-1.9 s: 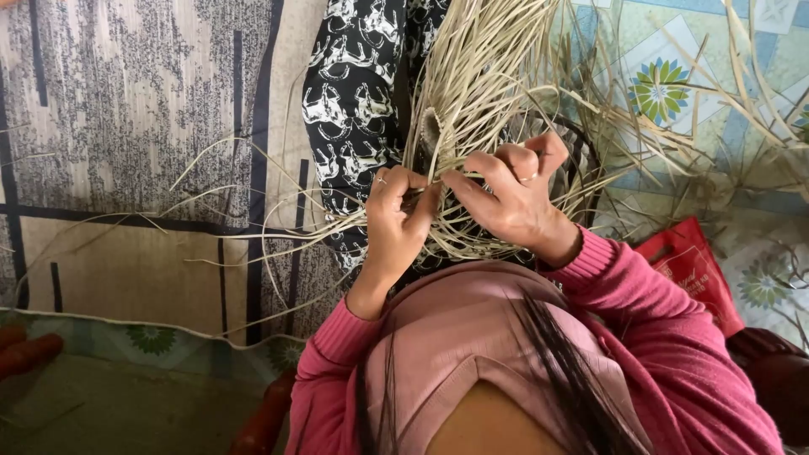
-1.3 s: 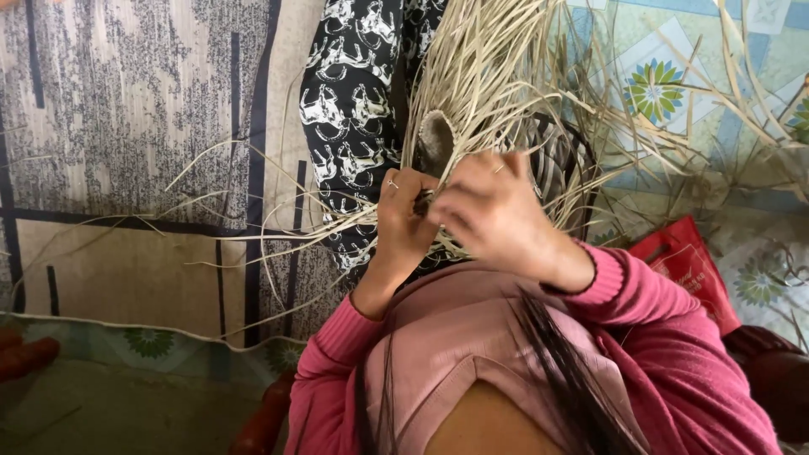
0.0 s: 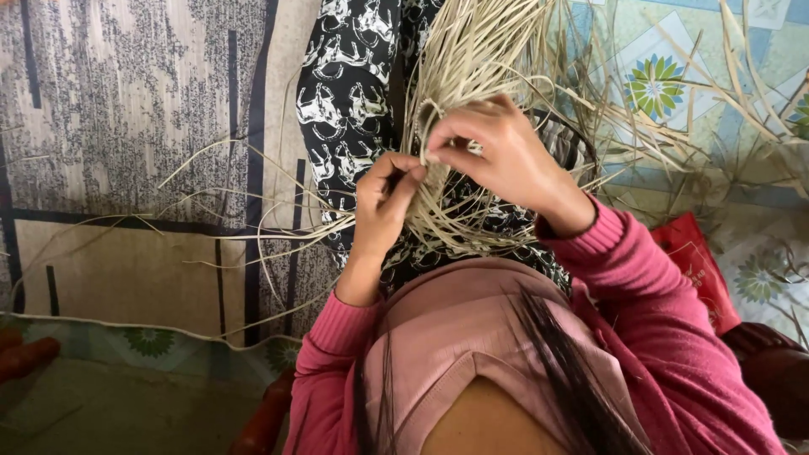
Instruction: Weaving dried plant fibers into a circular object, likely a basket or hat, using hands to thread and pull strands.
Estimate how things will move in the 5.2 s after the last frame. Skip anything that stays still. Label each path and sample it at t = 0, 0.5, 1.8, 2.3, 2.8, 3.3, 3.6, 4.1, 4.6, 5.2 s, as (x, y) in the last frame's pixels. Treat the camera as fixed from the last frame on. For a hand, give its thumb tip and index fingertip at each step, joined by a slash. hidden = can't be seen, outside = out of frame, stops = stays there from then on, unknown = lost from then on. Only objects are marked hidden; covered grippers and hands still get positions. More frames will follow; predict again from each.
partly woven straw basket with long loose fibers: (436, 145) (419, 146) (423, 153) (422, 158) (424, 157) (425, 158) (427, 157) (431, 157) stops
left hand: (421, 172)/(423, 173) (405, 167)/(408, 166) (421, 171)/(421, 183) (419, 177)/(416, 189) (414, 172)/(411, 188) (426, 186)/(424, 181) (422, 186)/(424, 185) (433, 178)/(429, 178) (416, 185)/(417, 187) (159, 234)/(142, 215)
right hand: (439, 148)/(433, 148) (426, 150)/(423, 156) (425, 150)/(424, 139) (423, 167)/(431, 171) (414, 191)/(427, 201) (432, 176)/(428, 157) (430, 177)/(430, 166) (418, 236)/(418, 230) (436, 169)/(433, 162) (430, 166)/(444, 169)

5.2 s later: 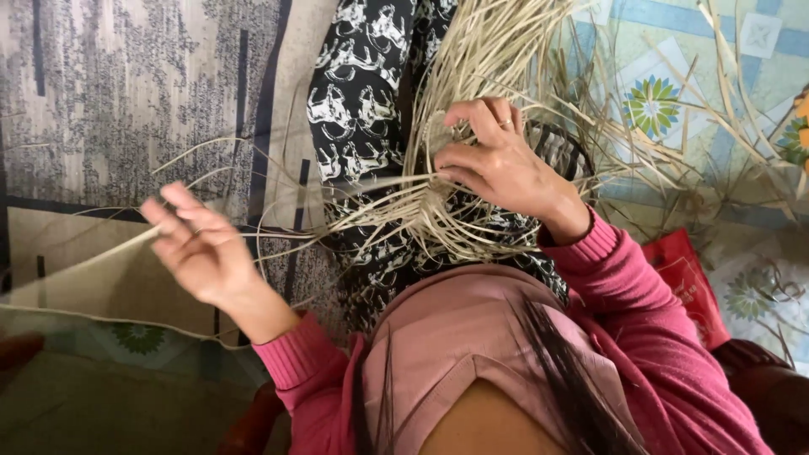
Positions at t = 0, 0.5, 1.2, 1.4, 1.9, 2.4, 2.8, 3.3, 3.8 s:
left hand: (161, 228)/(145, 207) (421, 183)/(417, 188) (428, 191)/(431, 203) (420, 192)/(427, 205) (430, 191)/(430, 195) (446, 193)/(439, 201) (437, 183)/(435, 194) (440, 180)/(441, 186) (438, 192)/(442, 194)
right hand: (437, 168)/(451, 172) (427, 172)/(437, 173) (440, 211)/(442, 219) (430, 218)/(436, 225) (445, 206)/(447, 189) (463, 188)/(449, 199) (541, 138)/(531, 106) (449, 176)/(454, 175) (442, 209)/(439, 206)

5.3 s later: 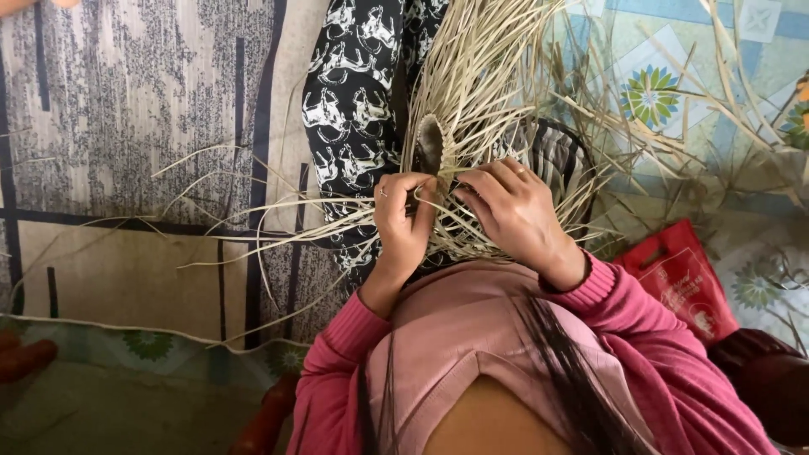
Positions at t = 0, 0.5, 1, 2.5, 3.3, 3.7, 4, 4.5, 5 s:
partly woven straw basket with long loose fibers: (439, 162) (439, 162) (436, 164) (424, 163) (418, 153) (424, 156) (429, 158) (423, 147) (418, 152)
left hand: (431, 179)/(433, 181) (437, 181)/(434, 173) (430, 185)/(430, 176) (80, 280)/(24, 314) (396, 155)/(406, 168) (415, 168)/(421, 172) (409, 170)/(420, 171) (409, 160)/(402, 163) (413, 163)/(422, 162)
right hand: (456, 187)/(458, 177) (450, 212)/(433, 192) (427, 233)/(415, 219) (427, 239)/(425, 225) (428, 250)/(416, 210) (473, 261)/(472, 241) (440, 179)/(435, 178) (427, 184)/(413, 171) (408, 136)/(420, 136)

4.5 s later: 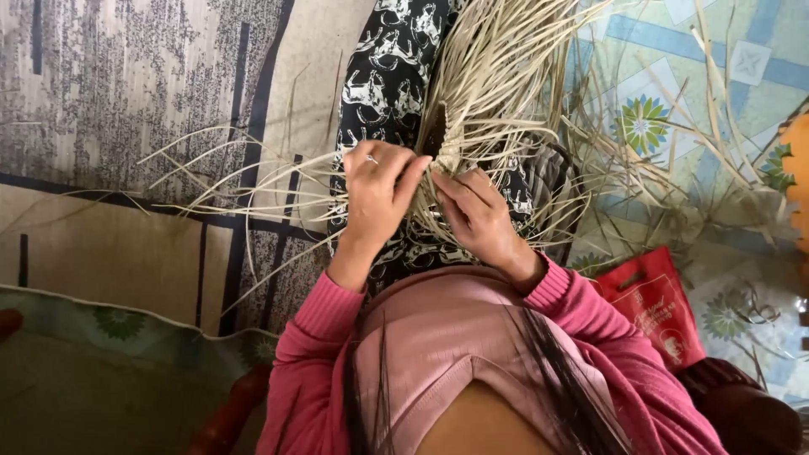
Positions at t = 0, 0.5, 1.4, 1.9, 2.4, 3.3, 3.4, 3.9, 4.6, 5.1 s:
partly woven straw basket with long loose fibers: (444, 152) (440, 155) (465, 164) (461, 172) (443, 153) (438, 156) (439, 157) (426, 148) (427, 153) (432, 153)
left hand: (429, 162)/(420, 165) (431, 166)/(440, 166) (452, 167)/(457, 164) (443, 161)/(447, 168) (442, 160)/(441, 180) (410, 164)/(426, 163) (412, 164)/(424, 164) (416, 161)/(405, 167) (419, 173)/(424, 170) (426, 179)/(424, 171)
right hand: (441, 188)/(431, 174) (436, 138)/(446, 140) (525, 193)/(523, 201) (609, 172)/(670, 145) (441, 175)/(455, 175) (483, 191)/(477, 184) (443, 181)/(445, 177) (427, 184)/(434, 178) (404, 152)/(426, 152) (448, 176)/(447, 183)

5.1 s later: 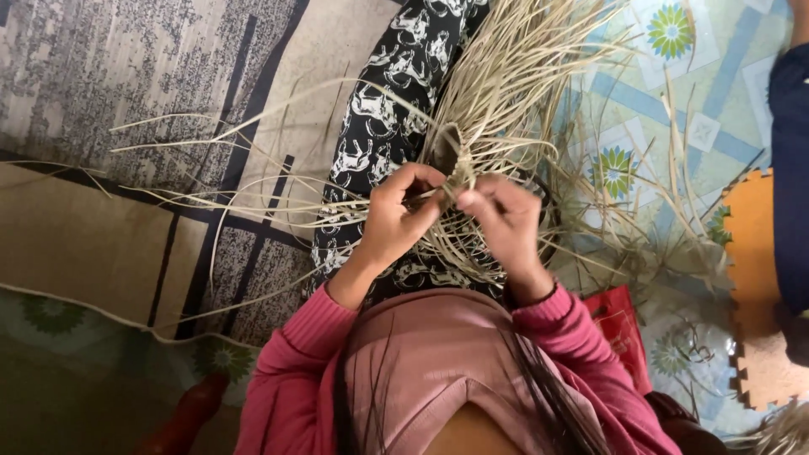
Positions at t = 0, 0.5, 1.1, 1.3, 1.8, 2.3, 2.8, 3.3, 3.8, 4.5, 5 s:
left hand: (445, 191)/(445, 184) (435, 186)/(435, 198) (421, 192)/(439, 176) (432, 191)/(435, 185) (431, 178)/(432, 190) (428, 187)/(433, 199) (435, 187)/(446, 189) (425, 184)/(428, 192) (428, 184)/(430, 193) (430, 195)/(435, 196) (446, 193)/(426, 187)
right hand: (467, 192)/(463, 199) (451, 186)/(456, 189) (442, 207)/(443, 207) (440, 207)/(441, 207) (455, 193)/(438, 190) (462, 195)/(443, 206) (474, 202)/(468, 218) (445, 188)/(434, 196) (452, 197)/(441, 204) (438, 184)/(436, 181) (443, 177)/(443, 181)

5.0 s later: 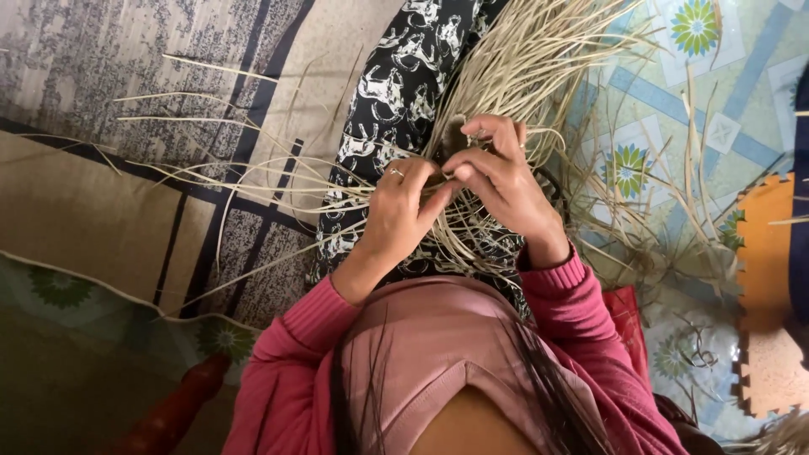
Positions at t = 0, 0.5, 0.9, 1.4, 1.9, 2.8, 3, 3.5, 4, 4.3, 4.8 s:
partly woven straw basket with long loose fibers: (453, 159) (457, 158) (456, 155) (443, 155) (450, 157) (458, 172) (457, 169) (452, 144) (469, 191) (489, 190) (432, 177)
left hand: (454, 184)/(435, 178) (451, 179)/(455, 177) (442, 173)/(451, 177) (425, 161)/(432, 166) (442, 162)/(441, 169) (445, 158)/(452, 175) (446, 161)/(446, 170) (428, 148)/(432, 143) (451, 183)/(452, 182) (462, 187)/(462, 179) (411, 160)/(409, 160)
right hand: (454, 167)/(453, 172) (439, 147)/(460, 158) (456, 181)/(465, 185) (584, 205)/(578, 194) (535, 210)/(541, 211) (458, 231)/(461, 207) (486, 246)/(492, 214) (457, 186)/(462, 161) (604, 300)/(588, 288) (638, 214)/(654, 195) (440, 176)/(447, 172)

